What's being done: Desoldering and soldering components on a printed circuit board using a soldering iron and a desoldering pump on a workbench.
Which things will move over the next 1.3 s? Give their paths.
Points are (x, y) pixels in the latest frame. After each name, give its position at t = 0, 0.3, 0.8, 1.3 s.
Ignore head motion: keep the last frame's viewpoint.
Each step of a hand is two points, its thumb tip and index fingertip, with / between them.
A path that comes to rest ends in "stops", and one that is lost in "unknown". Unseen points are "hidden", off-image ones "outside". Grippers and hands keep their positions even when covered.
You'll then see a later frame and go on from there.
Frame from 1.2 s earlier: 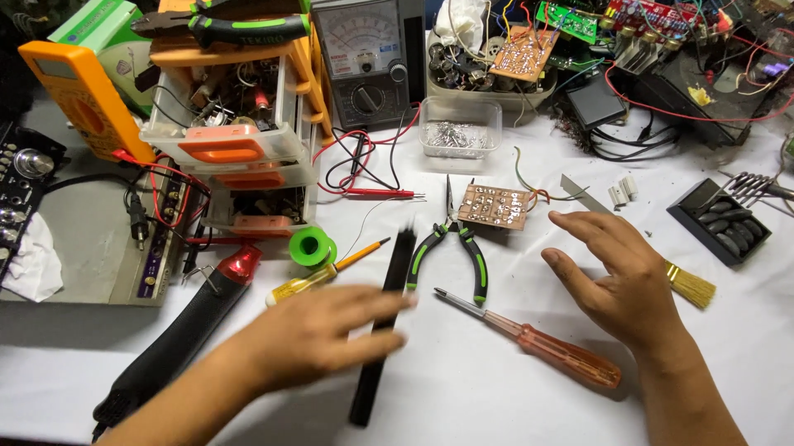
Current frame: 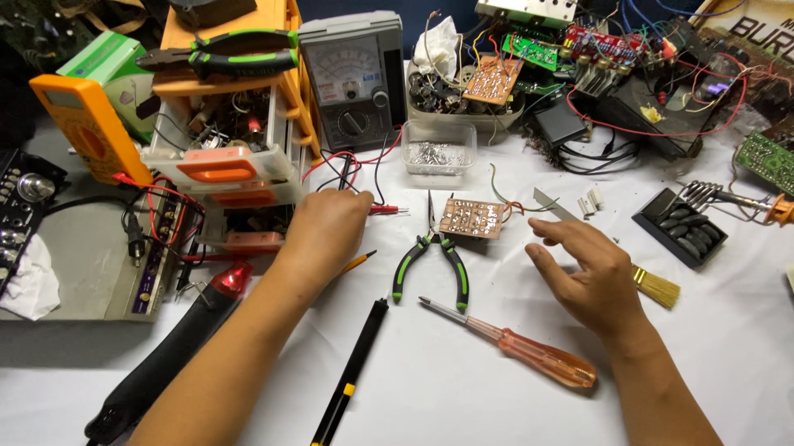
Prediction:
red multimeter probe: (375, 209) (375, 205) (359, 226) (339, 231)
left hand: (350, 215)/(358, 214) (341, 212)/(354, 213) (348, 231)/(356, 231) (335, 239)/(344, 227)
right hand: (531, 243)/(531, 221) (533, 244)/(532, 222) (406, 225)/(399, 214) (375, 208)/(370, 203)

